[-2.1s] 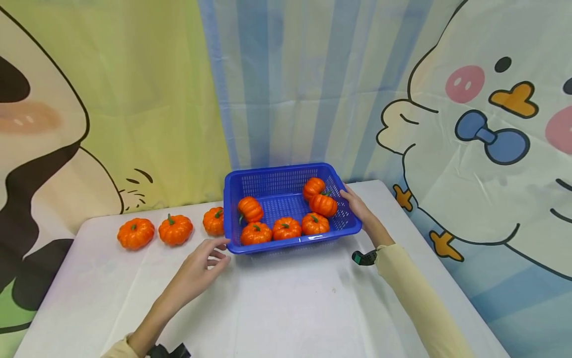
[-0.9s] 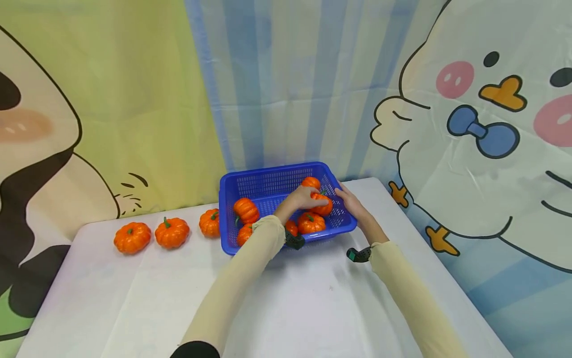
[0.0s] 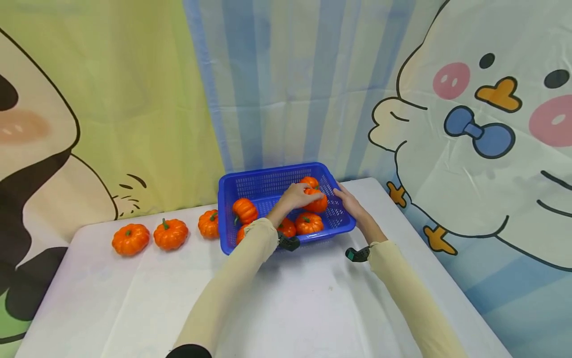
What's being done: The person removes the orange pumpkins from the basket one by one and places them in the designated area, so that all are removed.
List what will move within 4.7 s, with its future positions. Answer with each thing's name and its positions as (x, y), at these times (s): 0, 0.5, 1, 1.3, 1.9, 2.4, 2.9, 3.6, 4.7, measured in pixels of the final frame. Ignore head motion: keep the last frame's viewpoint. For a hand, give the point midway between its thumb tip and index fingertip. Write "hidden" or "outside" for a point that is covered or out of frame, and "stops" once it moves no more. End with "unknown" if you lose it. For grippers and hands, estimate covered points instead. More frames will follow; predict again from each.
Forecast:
orange pumpkin: (315, 201) (272, 210) (188, 224) (145, 243) (118, 258) (113, 265) (110, 268) (122, 270) (120, 272)
left hand: (314, 191) (270, 203) (182, 216) (139, 238) (103, 256) (99, 265) (100, 267) (114, 270) (171, 310)

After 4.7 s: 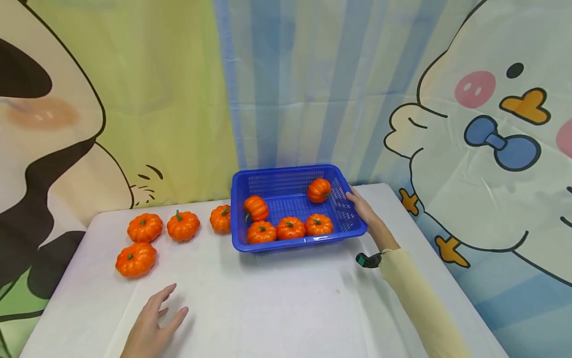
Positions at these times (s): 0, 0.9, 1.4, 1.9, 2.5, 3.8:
orange pumpkin: (256, 208) (256, 208) (260, 203) (262, 205) (270, 196) (174, 242)
left hand: (180, 300) (253, 249) (260, 204) (267, 203) (274, 193) (169, 236)

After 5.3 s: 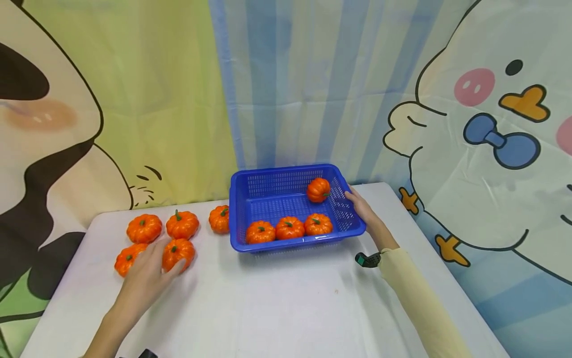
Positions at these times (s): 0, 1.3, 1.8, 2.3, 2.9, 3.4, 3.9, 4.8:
orange pumpkin: (318, 190) (318, 190) (318, 190) (318, 190) (320, 189) (319, 187) (283, 185) (202, 230)
left hand: (173, 252) (224, 259) (262, 224) (314, 181) (321, 191) (322, 187) (282, 188) (194, 229)

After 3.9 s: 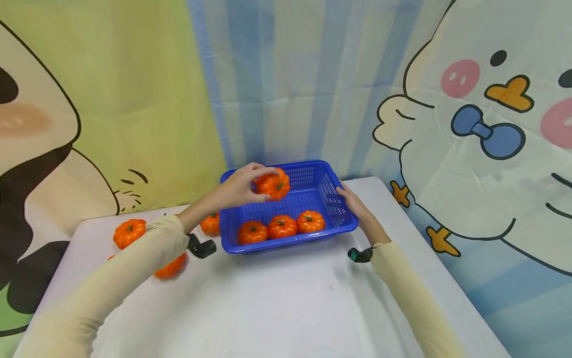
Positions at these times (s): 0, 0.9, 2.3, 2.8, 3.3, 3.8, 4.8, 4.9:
orange pumpkin: (273, 184) (191, 233) (193, 243) (201, 252) (212, 252) stops
left hand: (273, 187) (183, 232) (190, 240) (199, 250) (209, 250) (209, 249) (230, 250) (235, 246)

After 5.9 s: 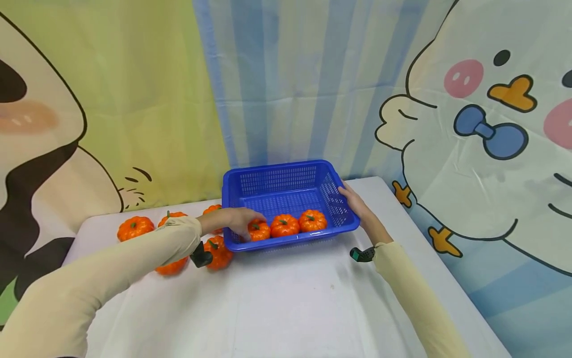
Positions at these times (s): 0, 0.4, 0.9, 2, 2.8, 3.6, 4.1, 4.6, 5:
orange pumpkin: (256, 231) (257, 231) (246, 215) (159, 277) (114, 305) (116, 305) (109, 305) stops
left hand: (256, 232) (256, 230) (246, 217) (159, 272) (109, 302) (113, 296) (157, 295) (180, 298) (186, 298)

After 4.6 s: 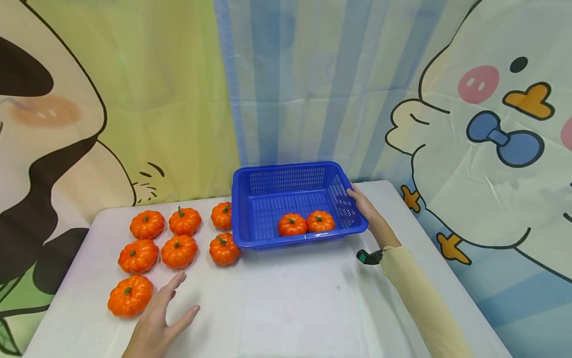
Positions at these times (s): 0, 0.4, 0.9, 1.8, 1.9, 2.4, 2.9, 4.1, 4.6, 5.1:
orange pumpkin: (292, 225) (292, 225) (292, 225) (292, 225) (292, 225) (292, 225) (293, 225) (232, 197) (175, 229) (175, 277)
left hand: (189, 292) (195, 292) (214, 287) (278, 186) (281, 178) (293, 211) (293, 225) (226, 195) (171, 226) (170, 276)

